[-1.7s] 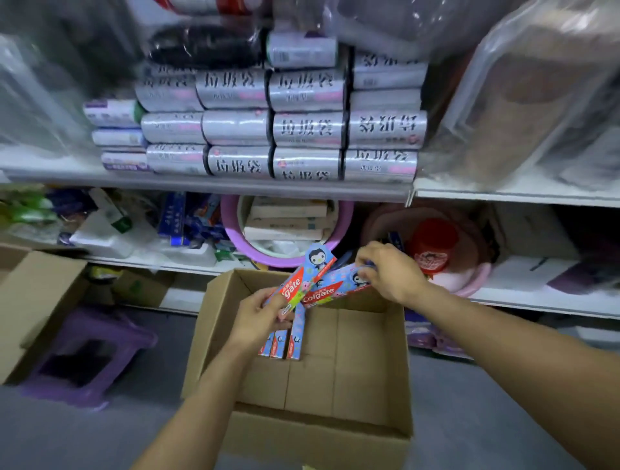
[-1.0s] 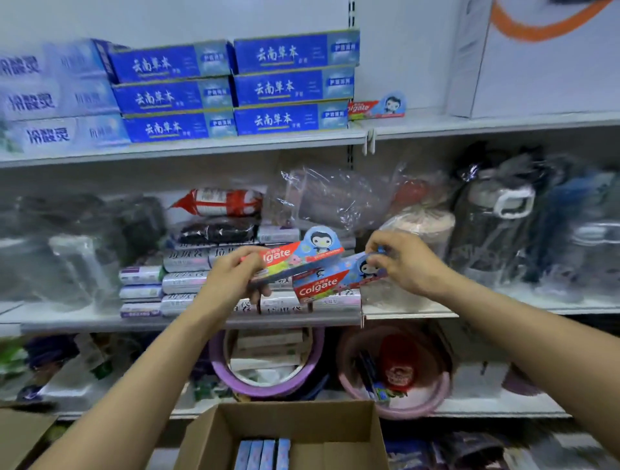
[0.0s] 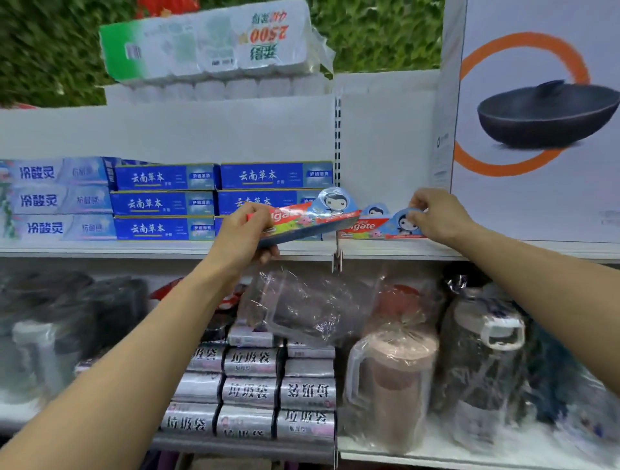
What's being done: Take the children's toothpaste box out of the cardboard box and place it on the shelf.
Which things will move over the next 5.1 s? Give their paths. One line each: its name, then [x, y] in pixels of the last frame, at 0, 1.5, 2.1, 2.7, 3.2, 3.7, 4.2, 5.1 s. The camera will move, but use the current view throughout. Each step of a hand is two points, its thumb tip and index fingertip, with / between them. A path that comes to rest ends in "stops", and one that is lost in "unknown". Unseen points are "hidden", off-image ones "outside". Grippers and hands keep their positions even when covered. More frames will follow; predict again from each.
Colgate children's toothpaste box: [308, 219] [369, 218] [368, 217] [353, 227] stops
left hand: [266, 217]/[275, 220] [375, 223]/[371, 233] [377, 219]/[368, 232] [308, 289]/[310, 269] outside/[205, 461] outside outside outside
right hand: [411, 211]/[413, 212] [392, 211]/[396, 210] [388, 206]/[390, 190] [368, 264]/[362, 246] outside/[246, 461] outside outside outside

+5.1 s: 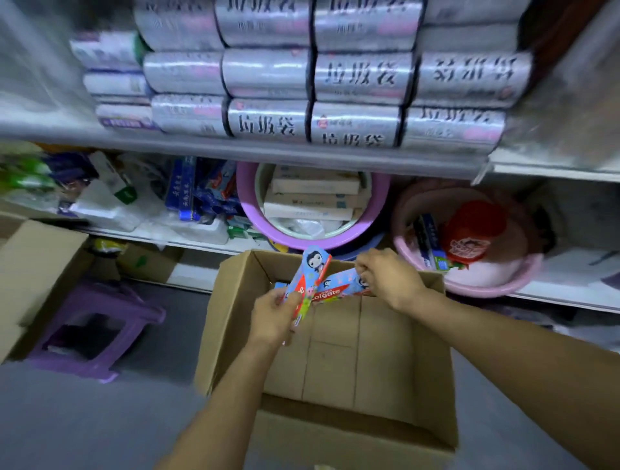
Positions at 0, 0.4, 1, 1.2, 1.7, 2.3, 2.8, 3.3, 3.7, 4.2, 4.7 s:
Colgate children's toothpaste box: [336, 286] [387, 225] hidden hidden hidden hidden hidden hidden hidden hidden hidden
Colgate children's toothpaste box: [304, 286] [301, 198] hidden hidden hidden hidden hidden hidden hidden hidden hidden
left hand: [303, 294]/[301, 300] [278, 217]/[290, 220] unknown
right hand: [367, 274]/[363, 275] [441, 193]/[441, 195] unknown

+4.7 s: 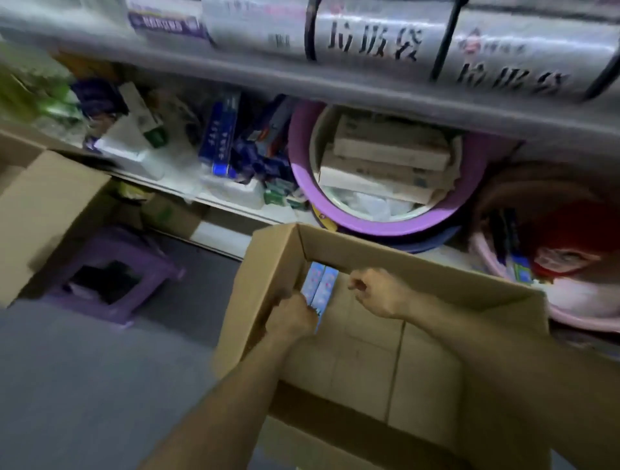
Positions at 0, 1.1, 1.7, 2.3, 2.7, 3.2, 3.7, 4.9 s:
Colgate children's toothpaste box: [324, 293] [365, 331] [393, 335] [456, 298] hidden hidden hidden hidden
Colgate children's toothpaste box: [310, 286] [345, 324] [367, 328] [383, 295] hidden hidden hidden hidden
left hand: [313, 303]/[304, 307] [363, 332]/[353, 331] [393, 329]/[380, 328] [410, 303]/[409, 324] unknown
right hand: [360, 294]/[348, 292] [370, 304]/[366, 303] [400, 303]/[391, 302] [528, 258]/[517, 255] unknown

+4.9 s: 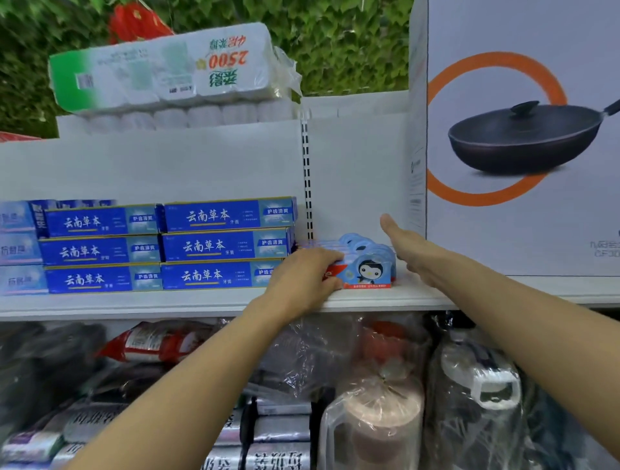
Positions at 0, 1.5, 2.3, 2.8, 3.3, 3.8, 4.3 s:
Colgate children's toothpaste box: [353, 271] [347, 274] [305, 277] stops
left hand: [343, 278]/[342, 254] [332, 265]/[326, 258] [166, 271]/[171, 255] [112, 256]/[98, 234] [84, 248]/[36, 226] [88, 220]/[49, 191] [123, 225]/[146, 206]
right hand: [381, 214]/[390, 241] [376, 205]/[370, 239] [301, 211]/[319, 187] [349, 217]/[378, 221] [259, 198]/[267, 216] [256, 183]/[288, 191] [234, 195]/[269, 196]

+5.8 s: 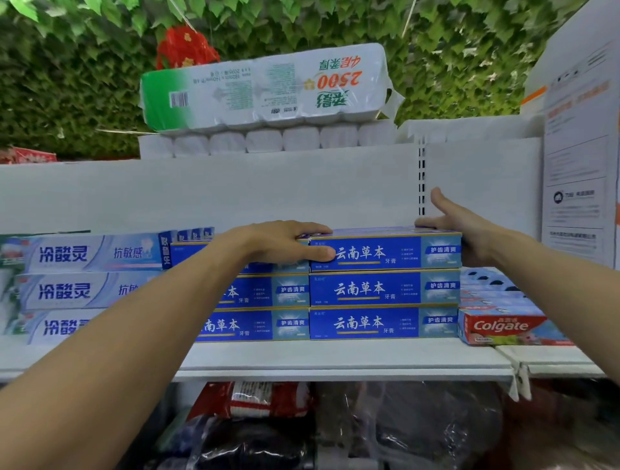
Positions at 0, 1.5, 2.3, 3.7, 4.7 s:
left hand: [334, 252]/[329, 235] [232, 294]/[216, 281] [203, 324]/[195, 303] [17, 281]/[23, 267] [20, 287]/[28, 295]
right hand: [429, 189]/[417, 227] [349, 310]/[346, 302] [292, 335]/[288, 312] [144, 294]/[159, 264] [119, 335]/[118, 306]

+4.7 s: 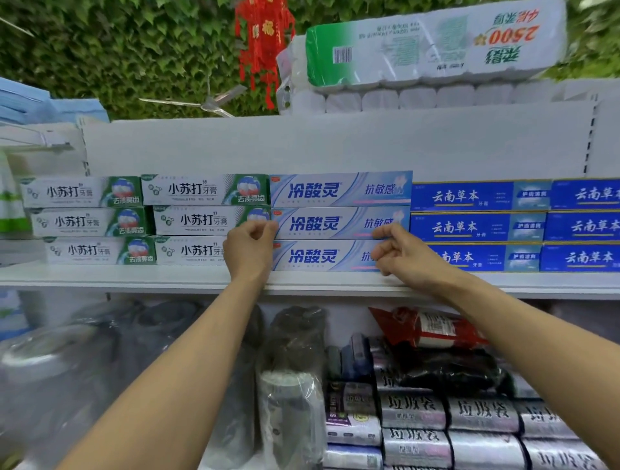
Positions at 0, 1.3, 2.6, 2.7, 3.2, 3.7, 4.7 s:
left hand: [274, 220]/[278, 227] [155, 246]/[156, 226] [151, 225]/[154, 202] [155, 228]/[157, 203] [71, 214]/[67, 200] [26, 180]/[73, 195] [31, 188]/[78, 210]
right hand: [379, 261]/[370, 237] [234, 253]/[244, 237] [226, 239]/[242, 210] [225, 243]/[242, 209] [164, 252]/[168, 224] [123, 247]/[133, 232] [125, 260]/[132, 236]

